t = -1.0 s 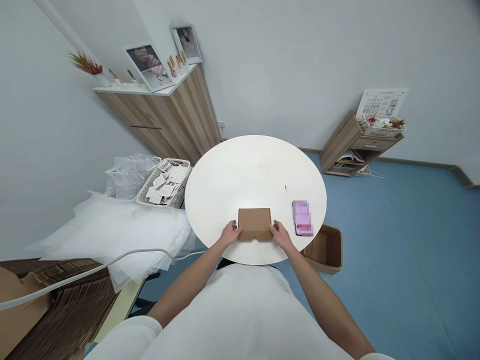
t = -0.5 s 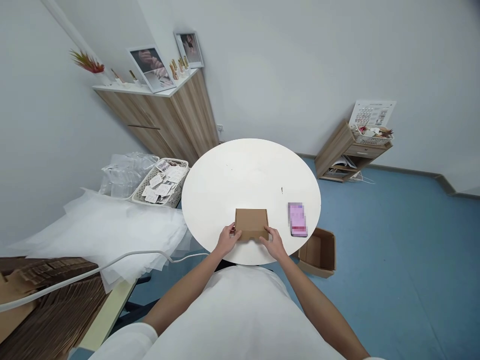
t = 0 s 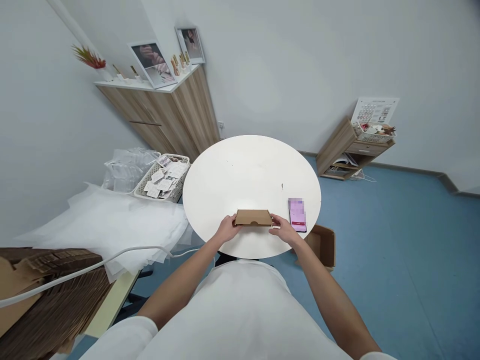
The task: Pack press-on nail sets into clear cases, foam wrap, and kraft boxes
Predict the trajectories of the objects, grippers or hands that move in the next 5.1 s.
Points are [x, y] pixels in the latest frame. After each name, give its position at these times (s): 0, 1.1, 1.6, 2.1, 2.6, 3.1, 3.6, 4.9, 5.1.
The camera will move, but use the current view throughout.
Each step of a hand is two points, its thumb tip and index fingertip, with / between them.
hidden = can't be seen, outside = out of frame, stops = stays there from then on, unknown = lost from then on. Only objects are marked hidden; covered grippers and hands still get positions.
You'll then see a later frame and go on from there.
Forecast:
kraft cardboard box: [253, 218] [252, 217] [251, 218] [250, 218] [251, 219] [250, 216] [244, 226] [333, 230] [362, 246]
left hand: [242, 227]/[241, 223] [238, 217]/[238, 216] [237, 218]/[238, 210] [235, 222]/[239, 212] [237, 215]/[236, 211] [236, 224]/[234, 217] [236, 231]/[232, 222] [315, 235]/[309, 217] [344, 252]/[338, 232]
right hand: [270, 231]/[268, 214] [270, 216]/[267, 209] [270, 218]/[267, 213] [270, 222]/[268, 217] [265, 219]/[265, 215] [262, 227]/[262, 225] [254, 236]/[261, 231] [346, 249]/[346, 242] [371, 267]/[375, 260]

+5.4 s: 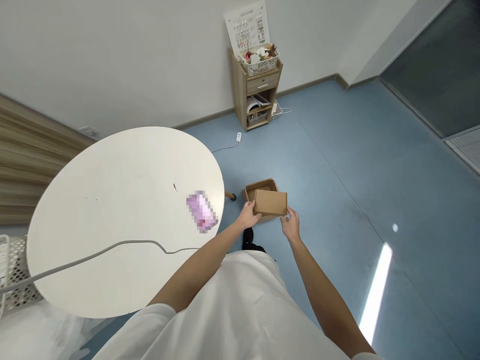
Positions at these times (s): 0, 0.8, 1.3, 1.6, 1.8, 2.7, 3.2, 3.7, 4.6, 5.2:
kraft cardboard box: [271, 203] [243, 210] stops
card of pink press-on nails: hidden hidden hidden hidden hidden outside outside [68, 285] [104, 286] [117, 281]
right hand: [282, 218]/[286, 207] [175, 254]/[179, 246] [97, 312]/[103, 300] [78, 310]/[83, 303] [38, 317]/[44, 308] [3, 304]/outside outside [69, 288]/[78, 276] [116, 288]/[120, 260] [120, 266]/[128, 260]

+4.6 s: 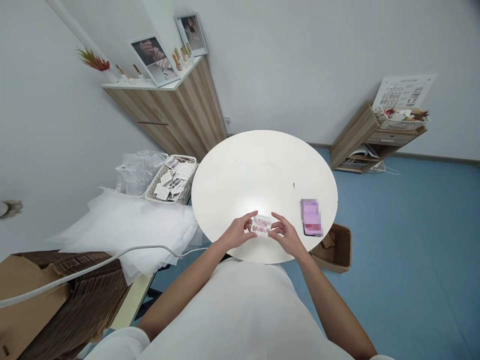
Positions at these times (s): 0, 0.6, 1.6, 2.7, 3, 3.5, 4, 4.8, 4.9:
card of pink press-on nails: [261, 225] [268, 227] [233, 216] [207, 197] [206, 196] [205, 187] stops
left hand: [257, 236]/[259, 213] [259, 228]/[260, 224] [227, 224]/[226, 206] [204, 201]/[204, 193] [202, 202]/[202, 193] [201, 194]/[201, 185] [199, 197]/[198, 187] [209, 234]/[208, 229] [206, 240]/[205, 234]
right hand: [272, 233]/[272, 215] [278, 220]/[274, 218] [239, 222]/[242, 211] [210, 203]/[212, 193] [208, 203]/[214, 193] [204, 195]/[210, 185] [205, 198]/[212, 188] [221, 236]/[220, 230] [222, 242]/[221, 236]

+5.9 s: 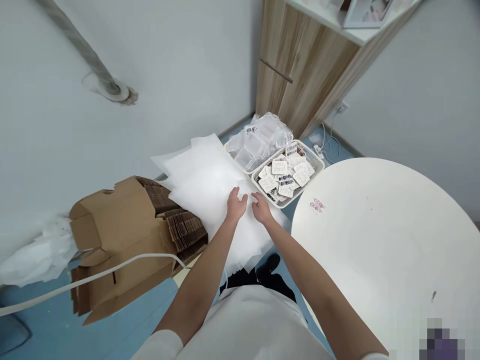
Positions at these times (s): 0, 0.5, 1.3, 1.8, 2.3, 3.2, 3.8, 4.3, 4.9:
clear hinged plastic case: hidden [244, 195] [391, 339] outside outside outside outside outside [425, 354]
left hand: [246, 197]/[239, 188] [241, 197]/[236, 191] [391, 335]/[375, 322] outside/[432, 348] outside/[426, 342] outside outside/[418, 354] outside/[414, 353] outside/[402, 326]
right hand: [254, 205]/[251, 195] [252, 202]/[253, 196] outside outside outside outside outside outside/[453, 347] outside/[439, 351]

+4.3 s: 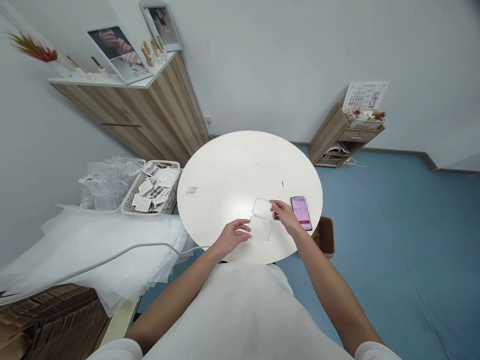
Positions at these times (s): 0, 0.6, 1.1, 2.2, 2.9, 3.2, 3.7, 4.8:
card of pink press-on nails: [192, 190] [192, 190] [192, 190] [192, 190] [192, 190] [192, 190] [192, 192] [212, 203]
clear hinged plastic case: [260, 226] [256, 218] [259, 218] [252, 228] [252, 228] [250, 214] [251, 221] [251, 221]
left hand: [251, 236]/[250, 223] [250, 229]/[246, 215] [255, 228]/[253, 215] [248, 240]/[243, 230] [243, 240]/[240, 232] [207, 223]/[206, 216] [191, 198]/[187, 185] [210, 214]/[206, 197]
right hand: [273, 206]/[269, 202] [268, 220]/[267, 210] [269, 222]/[268, 214] [262, 240]/[261, 229] [263, 234]/[264, 224] [243, 218]/[246, 209] [200, 198]/[204, 189] [215, 211]/[218, 195]

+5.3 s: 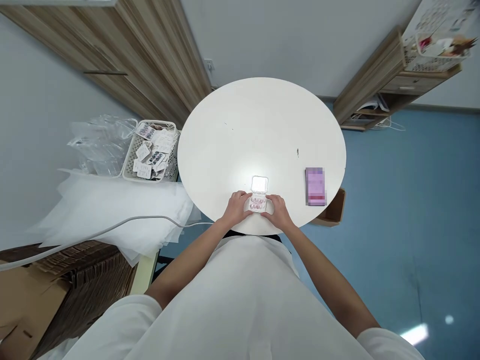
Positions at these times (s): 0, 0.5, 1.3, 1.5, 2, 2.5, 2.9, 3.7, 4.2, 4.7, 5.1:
card of pink press-on nails: [257, 203] [258, 202] [258, 202] [258, 203] [250, 208] [244, 209] [246, 207] [246, 209] [252, 209] [263, 202] [268, 199]
clear hinged plastic case: [258, 199] [259, 198] [258, 199] [258, 200] [250, 205] [245, 206] [248, 203] [246, 209] [252, 208] [263, 202] [268, 199]
left hand: [252, 213]/[253, 195] [253, 211]/[254, 195] [250, 210]/[249, 200] [250, 207]/[251, 201] [241, 209]/[243, 205] [236, 209]/[240, 204] [238, 206]/[243, 202] [236, 212]/[242, 205] [241, 214]/[242, 194] [256, 217]/[257, 187] [261, 212]/[263, 184]
right hand: [263, 214]/[266, 197] [263, 212]/[265, 197] [266, 211]/[270, 197] [266, 211]/[267, 197] [257, 219]/[261, 200] [260, 198]/[258, 189] [262, 193]/[260, 188] [259, 210]/[262, 194] [263, 216]/[266, 205] [272, 215]/[277, 189] [277, 211]/[280, 185]

